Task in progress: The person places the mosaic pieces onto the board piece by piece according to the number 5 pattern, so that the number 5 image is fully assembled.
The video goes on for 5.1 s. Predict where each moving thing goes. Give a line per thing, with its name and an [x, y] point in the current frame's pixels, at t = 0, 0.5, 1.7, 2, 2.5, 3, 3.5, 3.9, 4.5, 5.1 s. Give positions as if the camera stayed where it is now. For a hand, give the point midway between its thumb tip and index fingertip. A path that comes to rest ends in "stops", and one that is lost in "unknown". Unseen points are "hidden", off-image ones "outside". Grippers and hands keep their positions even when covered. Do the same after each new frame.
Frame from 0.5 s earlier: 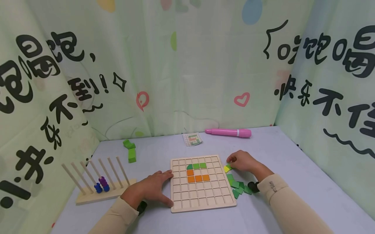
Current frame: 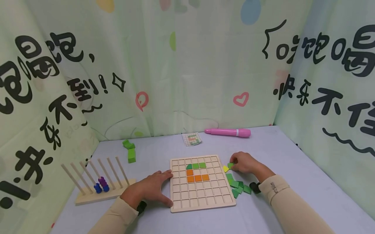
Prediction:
light green square tile: [230, 166] [231, 164] [209, 163] stops
right hand: [235, 165] [236, 162] [214, 160] [214, 161] [216, 160] [228, 166] [234, 168] [236, 168] [236, 168] [229, 168]

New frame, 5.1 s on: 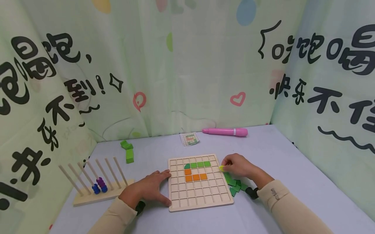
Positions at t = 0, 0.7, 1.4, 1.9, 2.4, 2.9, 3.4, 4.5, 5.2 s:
yellow quarter-circle tile: [221, 168] [209, 174] stops
green square tile: [233, 183] hidden hidden hidden hidden [233, 183] [232, 180] [212, 181] [212, 182]
right hand: [227, 167] [217, 173] [216, 173] [217, 172] [227, 175] [236, 182] [236, 179] [218, 178] [217, 179]

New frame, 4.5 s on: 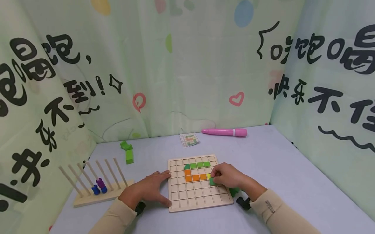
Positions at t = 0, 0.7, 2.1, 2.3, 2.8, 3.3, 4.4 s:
green square tile: hidden hidden [226, 175] [226, 175] [227, 173] [218, 182] [214, 190]
right hand: [218, 178] [217, 180] [231, 174] [232, 174] [232, 171] [224, 180] [219, 187]

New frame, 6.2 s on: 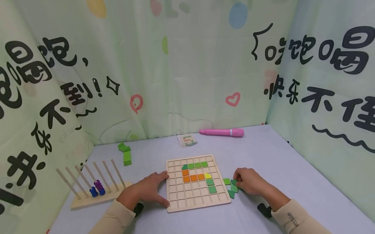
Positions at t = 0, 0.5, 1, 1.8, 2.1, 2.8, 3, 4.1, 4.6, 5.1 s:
dark green quarter-circle tile: [234, 182] [229, 181] [216, 193] [213, 198] stops
green square tile: [234, 189] [234, 189] [234, 189] [234, 189] [234, 189] [234, 189] [234, 189] [221, 185] [207, 196] [206, 199]
right hand: [239, 181] [235, 179] [220, 189] [217, 195] [217, 192] [233, 181] [236, 184] [226, 184] [213, 193] [211, 196]

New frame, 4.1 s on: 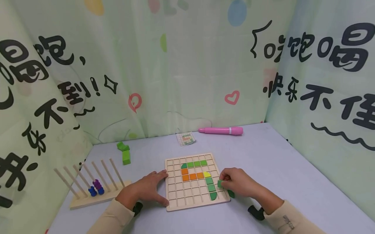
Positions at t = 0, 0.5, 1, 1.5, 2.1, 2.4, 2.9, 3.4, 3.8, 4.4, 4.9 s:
green square tile: [220, 184] [206, 194] [205, 198] stops
green square tile: [242, 186] [242, 186] [242, 186] [242, 186] [242, 187] [242, 187] [241, 187] [225, 189] [206, 195] [197, 198] [197, 200]
right hand: [226, 182] [212, 192] [211, 195] [212, 192] [238, 185] [245, 185] [245, 185] [230, 187] [211, 193] [202, 196] [202, 197]

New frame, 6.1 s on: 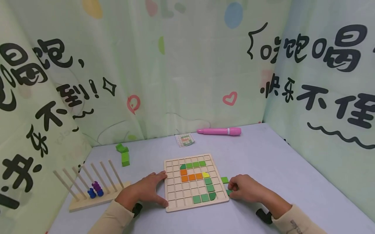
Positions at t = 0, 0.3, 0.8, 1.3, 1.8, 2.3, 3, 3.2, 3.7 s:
dark green quarter-circle tile: [229, 192] [229, 192] [230, 186] [195, 196] [187, 199] stops
right hand: [233, 191] [234, 192] [233, 185] [201, 194] [193, 196] [195, 193] [226, 177] [229, 178] [230, 175]

